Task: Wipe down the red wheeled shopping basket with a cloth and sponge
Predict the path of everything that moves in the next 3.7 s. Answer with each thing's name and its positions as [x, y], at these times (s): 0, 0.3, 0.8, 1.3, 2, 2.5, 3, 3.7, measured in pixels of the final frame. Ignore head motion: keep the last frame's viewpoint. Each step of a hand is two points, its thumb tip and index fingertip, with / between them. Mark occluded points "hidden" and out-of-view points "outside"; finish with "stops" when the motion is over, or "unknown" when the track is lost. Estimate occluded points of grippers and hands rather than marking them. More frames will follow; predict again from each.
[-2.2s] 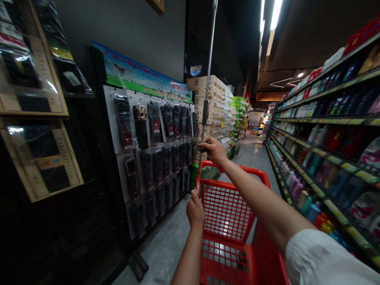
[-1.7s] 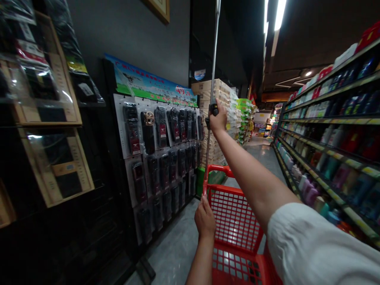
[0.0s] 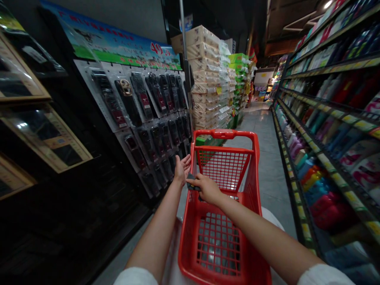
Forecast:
red wheeled shopping basket: [222, 202] [222, 206] [219, 201] [221, 194] [220, 193] [222, 193] [221, 194] [216, 200]
gray cloth with yellow sponge: [192, 184] [188, 214] [203, 160] [197, 164] [194, 170] [195, 181] [195, 172] [192, 170]
right hand: [200, 189]/[186, 181] [198, 225]/[181, 213] [205, 164]/[198, 154] [197, 167]/[197, 157] [195, 177]/[193, 163] [195, 185]/[195, 174] [194, 179]/[194, 167] [191, 176]/[191, 162]

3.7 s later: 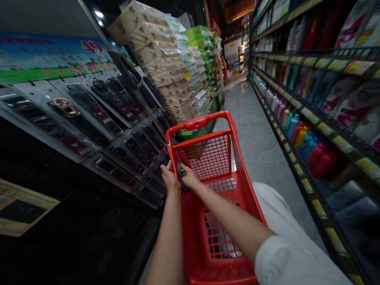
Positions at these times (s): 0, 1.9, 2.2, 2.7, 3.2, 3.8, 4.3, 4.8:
gray cloth with yellow sponge: [182, 172] [187, 177] [190, 183] [194, 192] [199, 202] [198, 198] [190, 193] [188, 193]
left hand: [161, 166]/[171, 159] [177, 166]/[173, 157] [177, 167]/[172, 158] [177, 167]/[172, 158] [177, 168]/[172, 159] [178, 165]/[174, 156] [176, 165]/[172, 156] [174, 165]/[171, 157]

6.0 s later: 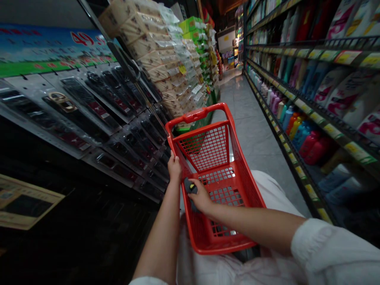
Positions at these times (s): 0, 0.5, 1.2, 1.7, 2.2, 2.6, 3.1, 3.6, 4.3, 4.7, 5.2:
gray cloth with yellow sponge: [191, 189] [194, 206] [199, 204] [191, 196] [212, 237] [190, 184] [194, 189] [196, 190] [202, 159] [205, 139] [188, 147]
left hand: [177, 157]/[173, 149] [177, 156]/[173, 148] [177, 157]/[173, 148] [177, 158]/[173, 148] [177, 157]/[174, 149] [176, 157]/[172, 149] [176, 157]/[171, 149] [175, 158]/[172, 150] [175, 161]/[171, 153] stops
right hand: [191, 200]/[189, 185] [194, 209]/[191, 194] [198, 209]/[195, 197] [190, 203]/[184, 193] [221, 239]/[208, 244] [188, 190]/[186, 173] [194, 193]/[191, 180] [201, 193]/[197, 189] unknown

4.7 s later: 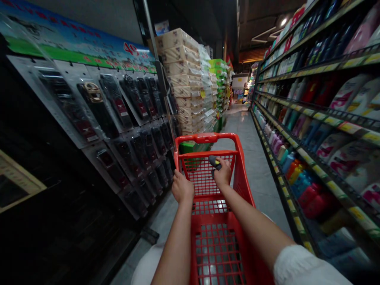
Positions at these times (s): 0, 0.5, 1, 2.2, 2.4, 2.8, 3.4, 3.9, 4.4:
red wheeled shopping basket: [214, 212] [215, 204] [213, 204] [215, 208] stops
gray cloth with yellow sponge: [215, 162] [194, 165] [219, 166] [192, 160] [196, 168] [203, 160] [229, 161] [225, 165] [212, 167]
right hand: [219, 171]/[216, 159] [196, 171]/[190, 169] [217, 175]/[219, 164] [193, 168]/[188, 165] [194, 174]/[189, 173] [205, 165]/[198, 163] [228, 166]/[231, 158] [223, 168]/[229, 162] [214, 174]/[213, 163]

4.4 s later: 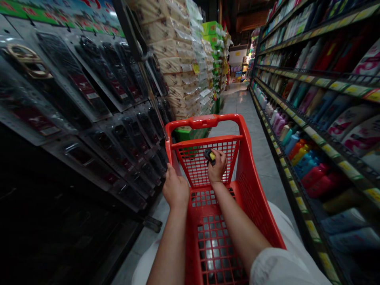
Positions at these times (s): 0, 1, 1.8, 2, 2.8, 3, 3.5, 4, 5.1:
gray cloth with yellow sponge: [210, 156] [187, 161] [223, 182] [207, 183] [223, 181] [218, 166] [219, 182] [199, 192] [216, 191]
right hand: [213, 164]/[211, 152] [191, 167]/[183, 162] [222, 182]/[223, 176] [208, 180]/[210, 176] [226, 177]/[228, 173] [219, 170]/[223, 164] [222, 186]/[221, 180] [200, 192]/[198, 193] [218, 197]/[213, 188]

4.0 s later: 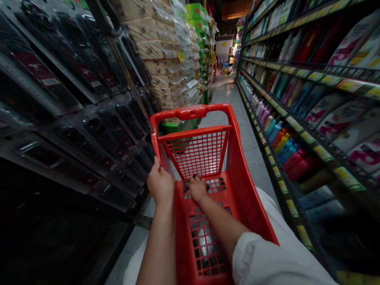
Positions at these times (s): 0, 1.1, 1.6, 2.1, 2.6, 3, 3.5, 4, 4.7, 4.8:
red wheeled shopping basket: [207, 194] [208, 197] [207, 197] [206, 198] [206, 202] [206, 201] [208, 203] [206, 203] [204, 201] [205, 201]
gray cloth with yellow sponge: [190, 185] [206, 183] [210, 178] [188, 194] [184, 204] [190, 208] [197, 243] [195, 255] [191, 229] [191, 212]
right hand: [190, 185]/[189, 186] [208, 188]/[204, 180] [216, 181]/[212, 175] [192, 200]/[185, 191] [189, 212]/[185, 201] [201, 213]/[191, 205] [208, 247]/[196, 236] [206, 263]/[196, 254] [203, 242]/[194, 230] [201, 217]/[196, 213]

